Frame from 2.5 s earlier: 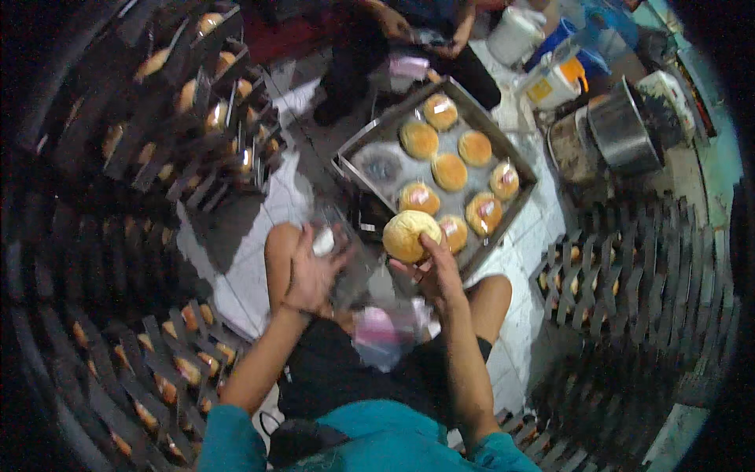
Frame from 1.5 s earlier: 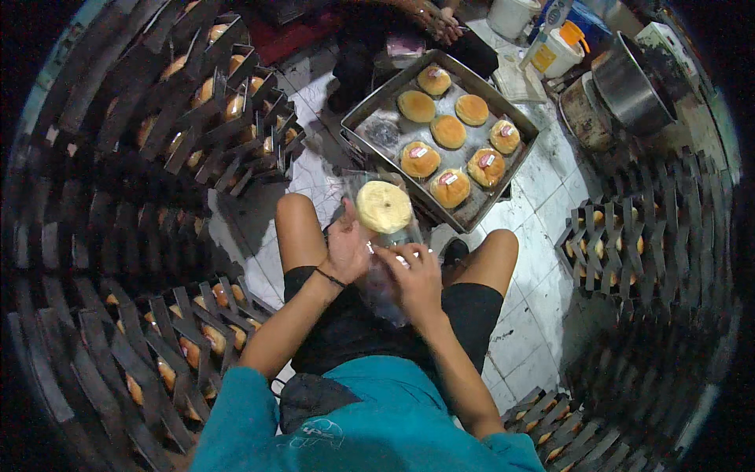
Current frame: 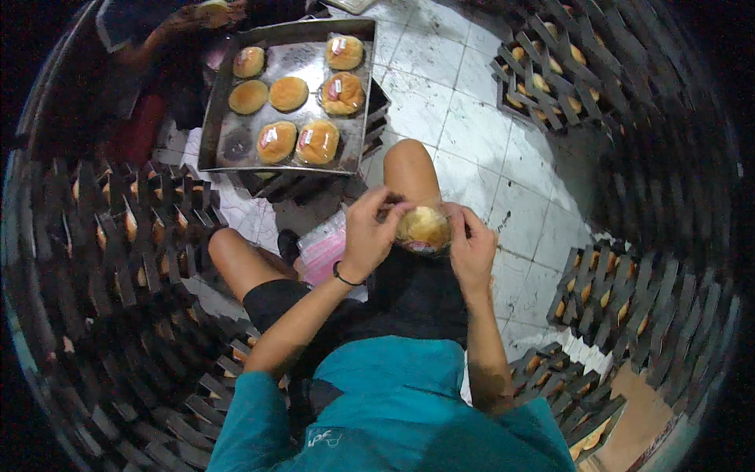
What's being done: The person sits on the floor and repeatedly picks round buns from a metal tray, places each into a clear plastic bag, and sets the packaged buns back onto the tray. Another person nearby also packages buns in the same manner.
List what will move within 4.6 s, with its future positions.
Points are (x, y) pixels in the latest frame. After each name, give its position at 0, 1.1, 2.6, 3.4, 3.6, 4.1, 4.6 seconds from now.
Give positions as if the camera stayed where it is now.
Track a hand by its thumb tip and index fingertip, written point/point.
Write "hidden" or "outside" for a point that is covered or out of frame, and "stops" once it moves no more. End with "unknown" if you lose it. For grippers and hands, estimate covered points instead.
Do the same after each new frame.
round golden bun: (422, 229) (421, 237) (227, 145) stops
round golden bun: (288, 93) (288, 93) (288, 93) (288, 93) (288, 93) (288, 93) (307, 94)
clear plastic bag with label: (422, 228) (421, 237) (227, 144) stops
clear plastic bag with label: hidden hidden hidden (339, 247) (325, 203) (210, 223) (240, 238)
left hand: (406, 214)/(401, 206) (390, 237)/(390, 252) (321, 238)/(314, 212) (307, 244)/(304, 224) (319, 229)/(314, 194) (189, 236)/(200, 212) (235, 234)/(241, 225)
right hand: (457, 212)/(449, 207) (454, 241)/(448, 250) (326, 233)/(321, 223) (371, 243)/(368, 236) (368, 184)/(349, 157) (282, 182)/(281, 168) (288, 93)/(305, 76)

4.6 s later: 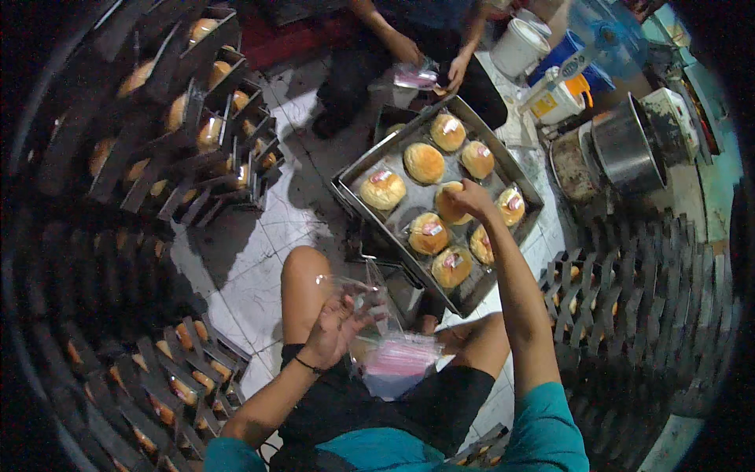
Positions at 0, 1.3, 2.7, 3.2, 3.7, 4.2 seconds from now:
round golden bun: (453, 202) (415, 322) (446, 327) (493, 381) (498, 384) (503, 374)
clear plastic bag with label: (354, 304) (414, 323) (442, 348) (501, 384) (504, 385) (508, 376)
left hand: (353, 297)/(362, 291) (404, 315)/(426, 307) (411, 305)/(457, 317) (483, 364)/(482, 357) (486, 363)/(483, 361) (494, 351)/(493, 347)
right hand: (444, 188)/(461, 185) (394, 357)/(404, 325) (440, 411)/(463, 388) (499, 379)/(508, 364) (548, 400)/(538, 400) (514, 371)/(509, 365)

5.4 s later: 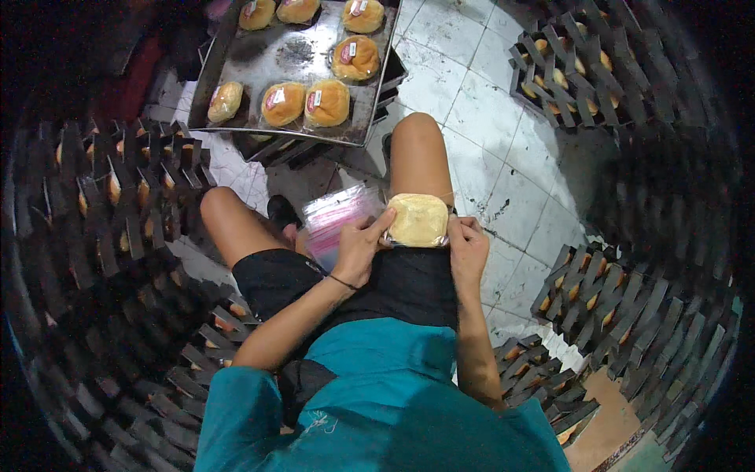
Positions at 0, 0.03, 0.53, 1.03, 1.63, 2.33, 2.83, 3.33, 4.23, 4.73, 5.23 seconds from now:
round golden bun: (418, 221) (418, 215) (369, 182) (291, 49) (259, 23) hidden hidden hidden hidden hidden hidden
round golden bun: hidden hidden hidden hidden (259, 126) (259, 126) (259, 126) (288, 113) (253, 203) (213, 221) (229, 169)
clear plastic bag with label: (418, 221) (418, 215) (368, 181) (291, 48) (258, 22) hidden hidden hidden hidden hidden hidden
clear plastic bag with label: hidden hidden hidden hidden (369, 217) (355, 143) (219, 191) (246, 198) (238, 175) (217, 209) (244, 176)
left hand: (389, 211)/(392, 223) (391, 207)/(394, 221) (390, 189)/(377, 166) (292, 66)/(280, 47) (341, 231)/(332, 206) (333, 210)/(327, 179) (182, 223)/(183, 199) (209, 214)/(213, 192) (229, 181)/(248, 162) (197, 224)/(213, 214) (194, 208)/(227, 172)
right hand: (453, 219)/(448, 230) (453, 216)/(447, 229) (439, 188)/(452, 174) (300, 43)/(328, 39) (364, 255)/(355, 243) (410, 156)/(402, 118) (280, 164)/(283, 152) (275, 109)/(279, 95) (258, 229)/(241, 204) (220, 269)/(201, 231) (278, 260)/(256, 240)

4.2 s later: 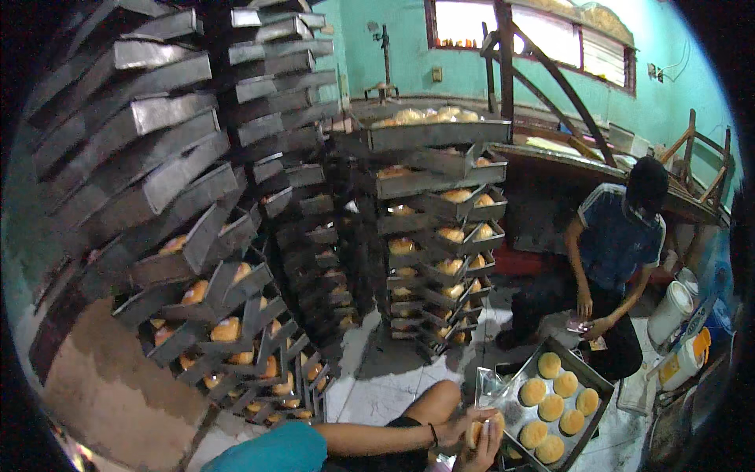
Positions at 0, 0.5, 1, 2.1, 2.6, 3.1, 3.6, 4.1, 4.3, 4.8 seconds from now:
round golden bun: (481, 432) (462, 405) (500, 410) outside outside outside outside (506, 470) (518, 425) (510, 401)
clear plastic bag with label: (486, 411) (460, 402) (495, 418) outside outside outside outside (506, 469) (518, 425) (511, 400)
left hand: (492, 412)/(501, 419) (454, 389)/(461, 399) (476, 393)/(497, 409) outside outside outside outside (510, 468)/(509, 468) (504, 419)/(502, 412) outside/(455, 467)
right hand: (469, 440)/(485, 426) (442, 419)/(461, 400) (447, 455)/(460, 439) outside outside outside outside outside (517, 429)/(521, 431) outside

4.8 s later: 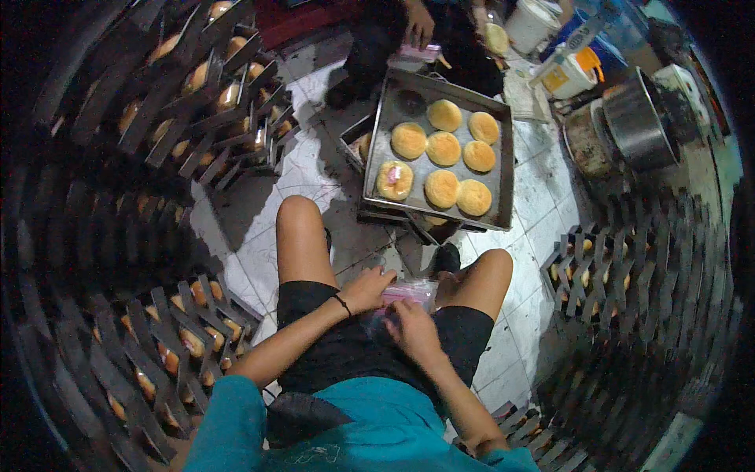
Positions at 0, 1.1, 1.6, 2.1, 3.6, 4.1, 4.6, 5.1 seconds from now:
round golden bun: (442, 188) (442, 188) (440, 191) (439, 195) (408, 238) (476, 306) (490, 324) (490, 305)
clear plastic bag with label: (405, 297) (381, 217) (355, 219) (358, 226) (407, 260) (478, 309) (495, 325) (494, 306)
left hand: (382, 297)/(391, 277) (365, 197)/(383, 178) (331, 215)/(345, 205) (339, 213)/(355, 206) (369, 223)/(411, 223) (446, 310)/(438, 301) (485, 313)/(485, 305) (493, 277)/(488, 273)
right hand: (392, 323)/(393, 306) (425, 237)/(394, 219) (426, 179)/(454, 170) (432, 194)/(448, 185) (386, 313)/(391, 300) (464, 326)/(486, 296) (517, 330)/(515, 319) (525, 309)/(519, 302)

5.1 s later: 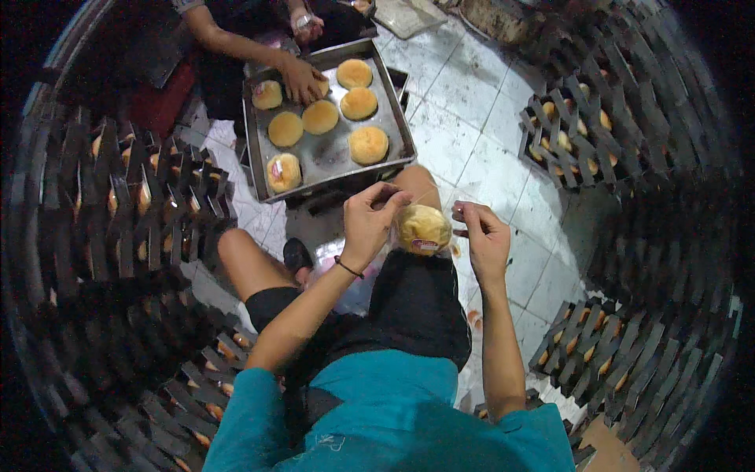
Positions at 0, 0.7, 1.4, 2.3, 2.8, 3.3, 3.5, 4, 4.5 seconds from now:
round golden bun: (422, 229) (423, 267) (342, 172) (313, 161) stops
clear plastic bag with label: (422, 229) (423, 268) (341, 172) (312, 160) stops
clear plastic bag with label: hidden hidden hidden (359, 259) (346, 214) (274, 200) (268, 211) (255, 219) (278, 226)
left hand: (402, 200)/(400, 199) (400, 254)/(400, 269) (338, 165)/(331, 161) (340, 276)/(342, 249) (332, 250)/(335, 228) (267, 216)/(258, 176) (258, 209)/(271, 181) (229, 216)/(238, 202) (248, 214)/(261, 203)
right hand: (466, 212)/(457, 208) (453, 266)/(446, 283) (347, 173)/(361, 158) (364, 302)/(350, 295) (386, 220)/(376, 204) (308, 205)/(294, 205) (301, 202)/(288, 206) (335, 172)/(345, 158) (358, 156)/(372, 138)

